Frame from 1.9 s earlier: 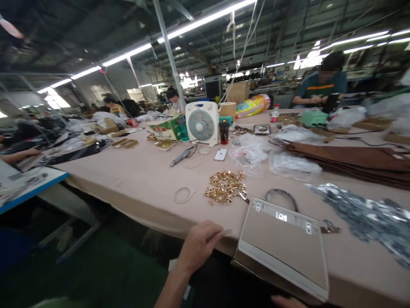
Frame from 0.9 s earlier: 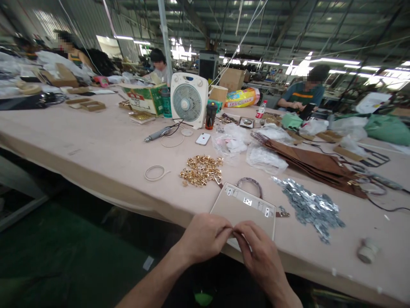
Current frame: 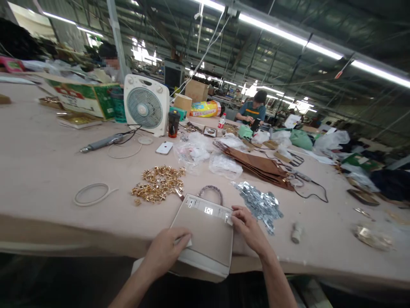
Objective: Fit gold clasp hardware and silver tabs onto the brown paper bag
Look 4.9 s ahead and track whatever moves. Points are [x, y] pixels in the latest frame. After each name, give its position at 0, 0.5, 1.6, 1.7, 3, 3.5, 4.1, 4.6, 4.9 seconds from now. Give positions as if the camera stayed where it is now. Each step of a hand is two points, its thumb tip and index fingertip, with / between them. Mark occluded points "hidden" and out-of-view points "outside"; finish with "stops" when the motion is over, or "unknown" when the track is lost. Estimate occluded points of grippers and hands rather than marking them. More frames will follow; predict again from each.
strip of white tape: [188, 242] [186, 243] [182, 244] [177, 245] hidden [180, 244] stops
left hand: [190, 236]/[195, 240] [189, 235]/[193, 240] [178, 254]/[188, 219] [179, 254]/[187, 218] [181, 241]/[181, 252] [182, 234]/[183, 243] stops
right hand: [233, 216]/[232, 220] [228, 214]/[227, 218] [202, 233]/[199, 222] [186, 245]/[181, 233] [186, 243]/[183, 247] [192, 244]/[189, 250] [206, 206]/[206, 210] [206, 207]/[206, 209] [204, 209]/[207, 200]

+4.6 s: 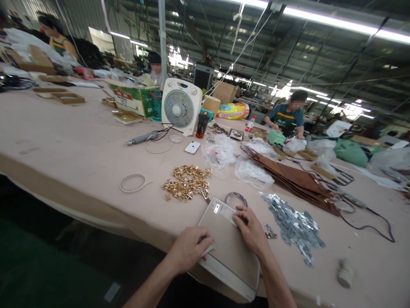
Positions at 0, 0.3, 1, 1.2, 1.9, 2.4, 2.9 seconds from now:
strip of white tape: [208, 249] [208, 248] [208, 237] [208, 238] [207, 238] stops
left hand: [212, 239]/[212, 249] [214, 239]/[213, 247] [209, 242]/[210, 213] [208, 243]/[210, 216] [209, 242]/[211, 245] [208, 231]/[208, 238] [206, 231]/[207, 238]
right hand: [235, 216]/[234, 218] [234, 218]/[236, 208] [235, 221]/[235, 213] [212, 240]/[207, 228] [214, 240]/[210, 242] [222, 237]/[218, 235] [217, 207]/[215, 208]

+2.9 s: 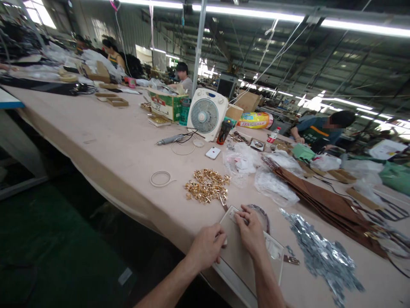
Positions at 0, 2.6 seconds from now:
brown bag with beige lining: [247, 255] [257, 262]
left hand: [226, 235]/[226, 243] [197, 209]/[194, 197]
right hand: [237, 214]/[235, 215] [280, 226]/[262, 222]

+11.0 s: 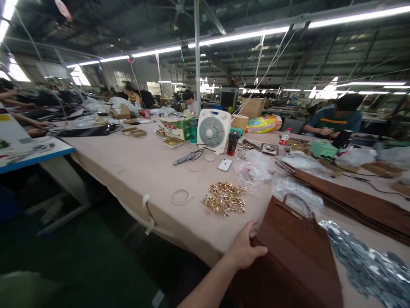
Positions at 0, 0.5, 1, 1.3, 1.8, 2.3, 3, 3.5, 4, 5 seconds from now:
brown bag with beige lining: [296, 261] [281, 250] [289, 250] stops
gold clasp: hidden hidden hidden hidden hidden [263, 217] [262, 220] [266, 220] [268, 224] [270, 223]
left hand: [268, 256]/[258, 222] [253, 268]/[256, 252] [264, 258]/[263, 256] [261, 259]/[262, 256] [260, 258]/[263, 257] [264, 224]/[263, 218] [260, 223]/[259, 221] [266, 225]/[263, 217] [267, 225]/[267, 222] [270, 228]/[272, 225]

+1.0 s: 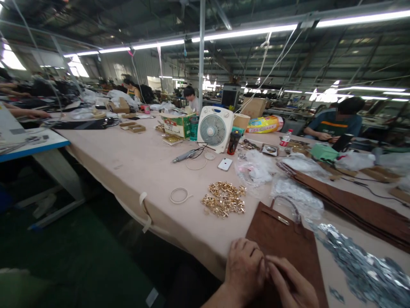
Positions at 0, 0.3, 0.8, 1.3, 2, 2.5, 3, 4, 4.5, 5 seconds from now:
gold clasp: hidden hidden hidden [266, 220] [265, 224] [269, 224] [271, 228] [273, 228] [270, 233] [264, 231]
left hand: [265, 263]/[265, 261] [262, 264]/[264, 261] [262, 263]/[264, 262] [267, 228]/[265, 222] [262, 227]/[261, 224] [269, 229]/[266, 221] [270, 229]/[269, 226] [273, 233]/[275, 229] [256, 233]/[258, 222] [184, 202]/[184, 190]
right hand: [267, 259]/[264, 250] [249, 215]/[248, 209] [247, 212]/[247, 214] [269, 228]/[266, 224] [268, 228]/[266, 225] [272, 229]/[270, 229] [275, 232]/[274, 234] [277, 228]/[273, 233] [273, 230]/[273, 233] [267, 229]/[268, 233]

